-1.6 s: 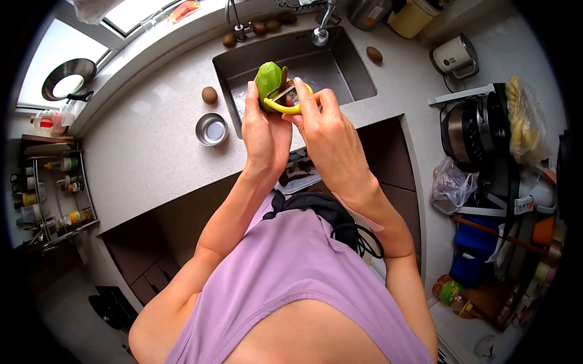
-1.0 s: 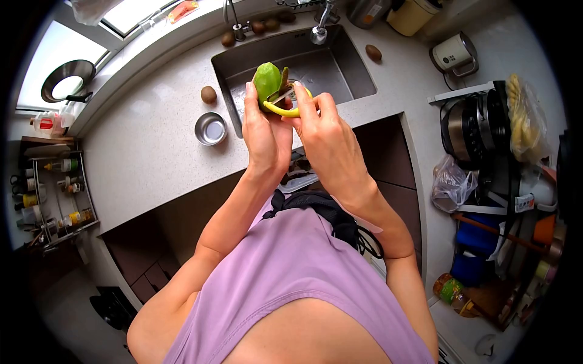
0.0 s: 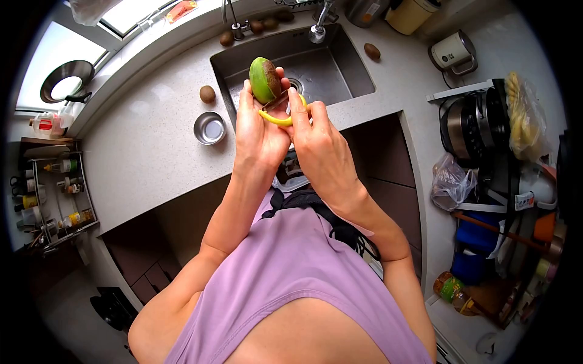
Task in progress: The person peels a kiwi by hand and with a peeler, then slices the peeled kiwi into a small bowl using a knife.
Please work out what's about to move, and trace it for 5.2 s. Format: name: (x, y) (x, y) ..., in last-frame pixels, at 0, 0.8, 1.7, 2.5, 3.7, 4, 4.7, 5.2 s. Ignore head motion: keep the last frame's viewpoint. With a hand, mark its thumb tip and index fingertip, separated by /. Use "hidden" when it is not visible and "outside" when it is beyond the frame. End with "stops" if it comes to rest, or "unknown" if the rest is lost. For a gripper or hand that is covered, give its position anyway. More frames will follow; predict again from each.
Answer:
partly peeled green kiwi: (265, 80) (267, 79) (248, 92) (258, 115) (273, 102) stops
yellow Y-shaped peeler: (286, 114) (340, 103) (321, 147) (320, 145) (292, 102) (290, 104) (291, 113) hidden
left hand: (248, 81)/(272, 66) (242, 84)/(262, 57) (238, 82)/(252, 75) (249, 107)/(265, 98) (263, 94)/(279, 76) (260, 94)/(276, 76) (264, 94)/(284, 83) (261, 89)/(285, 82)
right hand: (298, 129)/(297, 91) (315, 101)/(308, 90) (314, 164)/(317, 150) (321, 153)/(318, 141) (288, 121)/(298, 82) (285, 122)/(298, 85) (289, 129)/(293, 92) unknown

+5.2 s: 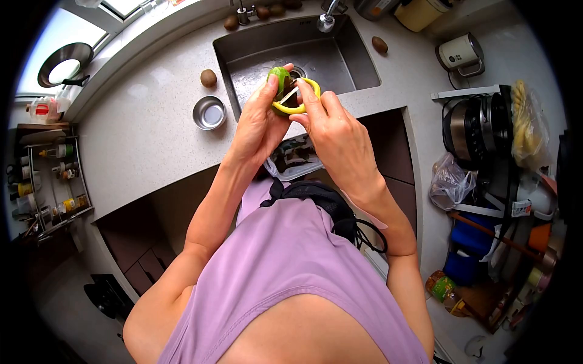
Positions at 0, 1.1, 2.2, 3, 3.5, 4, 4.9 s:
partly peeled green kiwi: (280, 88) (284, 89) (280, 85) (291, 78) (280, 85) (267, 83) (289, 87)
yellow Y-shaped peeler: hidden (303, 110) (310, 106) (338, 93) (313, 136) (315, 147) (311, 92)
left hand: (269, 73)/(293, 68) (278, 76)/(297, 77) (261, 66)/(285, 68) (287, 65)/(295, 51) (262, 68)/(282, 66) (247, 68)/(275, 68) (275, 72)/(302, 69)

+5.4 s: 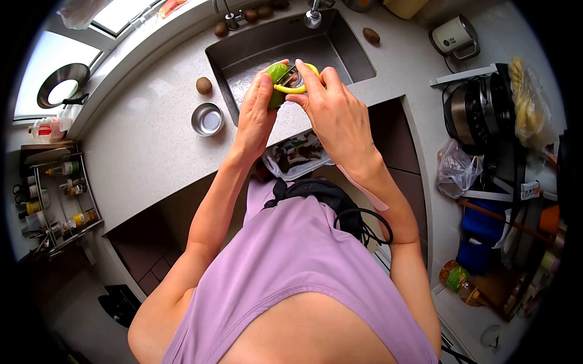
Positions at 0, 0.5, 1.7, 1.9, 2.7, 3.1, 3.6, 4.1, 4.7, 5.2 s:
partly peeled green kiwi: (276, 85) (274, 81) (276, 86) (271, 83) (269, 79) (279, 82) (287, 83) (281, 77) (277, 78) (265, 67)
yellow Y-shaped peeler: (299, 84) (297, 86) (297, 99) (295, 103) (320, 145) (321, 108) (313, 86) (311, 92) (305, 102) (311, 107)
left hand: (261, 72)/(286, 64) (258, 68)/(283, 58) (259, 69)/(285, 69) (251, 66)/(278, 67) (259, 66)/(281, 69) (268, 73)/(288, 71) (277, 72)/(299, 66) (266, 66)/(293, 60) (255, 68)/(285, 65) (243, 62)/(270, 47)
right hand: (289, 99)/(305, 65) (287, 100)/(303, 69) (291, 111)/(299, 80) (289, 115)/(297, 85) (321, 147)/(320, 125) (321, 125)/(322, 99) (303, 100)/(316, 73) (300, 107)/(312, 78) (297, 114)/(305, 87) (307, 117)/(309, 97)

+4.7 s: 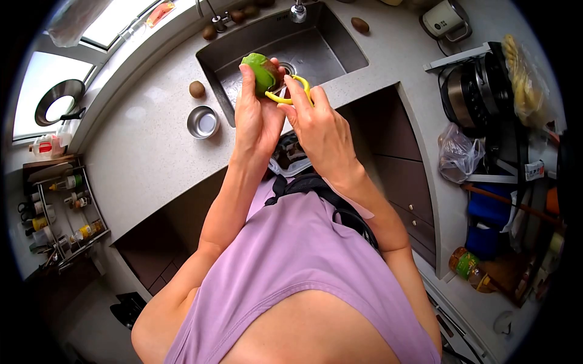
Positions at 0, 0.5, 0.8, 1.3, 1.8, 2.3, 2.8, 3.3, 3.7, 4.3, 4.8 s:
partly peeled green kiwi: (261, 74) (246, 65) (276, 74) (286, 77) (287, 76) (283, 71) (271, 69) (266, 70) (281, 83) (290, 86) (284, 83)
yellow Y-shaped peeler: (291, 95) (297, 99) (335, 85) (326, 97) (313, 83) (310, 93) (299, 98) (318, 121) (339, 92) (313, 90) (309, 93)
left hand: (237, 66)/(268, 60) (224, 62)/(251, 45) (256, 65)/(284, 60) (264, 69)/(295, 63) (275, 70)/(299, 66) (266, 65)/(294, 58) (246, 63)/(282, 57) (241, 65)/(274, 56) (254, 75)/(294, 67) (270, 73)/(299, 62) (264, 72)/(293, 61)
right hand: (283, 108)/(290, 80) (293, 110)/(294, 90) (302, 101)/(322, 68) (312, 113)/(326, 74) (303, 100)/(318, 60) (299, 111)/(316, 72) (292, 115)/(306, 81) (309, 127)/(312, 105) (316, 118)/(332, 80) (308, 106)/(317, 65) (302, 111)/(313, 71)

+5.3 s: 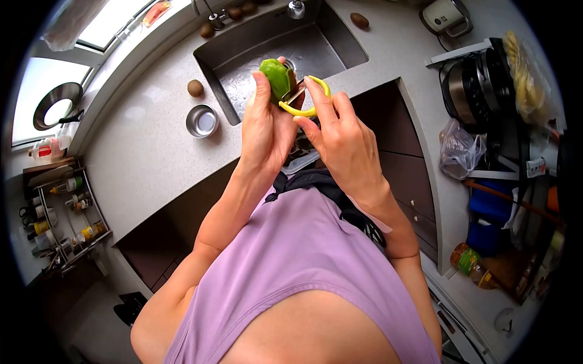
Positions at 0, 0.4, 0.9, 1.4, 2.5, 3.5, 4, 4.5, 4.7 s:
partly peeled green kiwi: (278, 81) (277, 87) (279, 88) (276, 82) (309, 111) (300, 107) (286, 96) (290, 87) (304, 95)
yellow Y-shaped peeler: (307, 103) (305, 109) (304, 119) (330, 127) (330, 116) (321, 126) (317, 122) (347, 114) (345, 103)
left hand: (250, 73)/(285, 64) (253, 79)/(287, 72) (250, 80)/(279, 76) (248, 74)/(272, 66) (293, 94)/(322, 88) (303, 95)/(316, 89) (287, 81)/(301, 75) (275, 69)/(300, 64) (283, 72)/(321, 70)
right hand: (297, 124)/(312, 82) (296, 127)/(311, 89) (302, 133)/(309, 103) (321, 136)/(325, 107) (325, 133)/(335, 93) (314, 145)/(327, 109) (310, 140)/(322, 106) (320, 131)/(338, 91) (317, 118)/(336, 77)

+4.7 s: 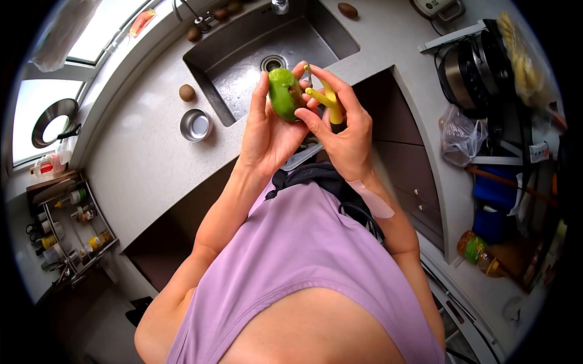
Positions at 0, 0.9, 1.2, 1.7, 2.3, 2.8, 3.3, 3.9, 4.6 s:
partly peeled green kiwi: (285, 94) (284, 98) (283, 103) (279, 101) (274, 95) (269, 86) (264, 81) stops
yellow Y-shaped peeler: (327, 98) (313, 121) (307, 115) (308, 117) (302, 115) (300, 115) (303, 110) (297, 107) (296, 101)
left hand: (261, 73)/(301, 66) (260, 77)/(304, 72) (271, 80)/(308, 75) (269, 81)/(307, 73) (261, 74)/(299, 65) (243, 65)/(286, 54) (245, 59)/(268, 54) (259, 65)/(278, 58) (243, 61)/(272, 59)
right hand: (299, 117)/(316, 72) (302, 143)/(310, 90) (297, 135)/(306, 84) (298, 137)/(307, 86) (294, 137)/(300, 87) (294, 136)/(298, 87) (291, 127)/(304, 80) (290, 130)/(294, 77) (291, 127)/(295, 73)

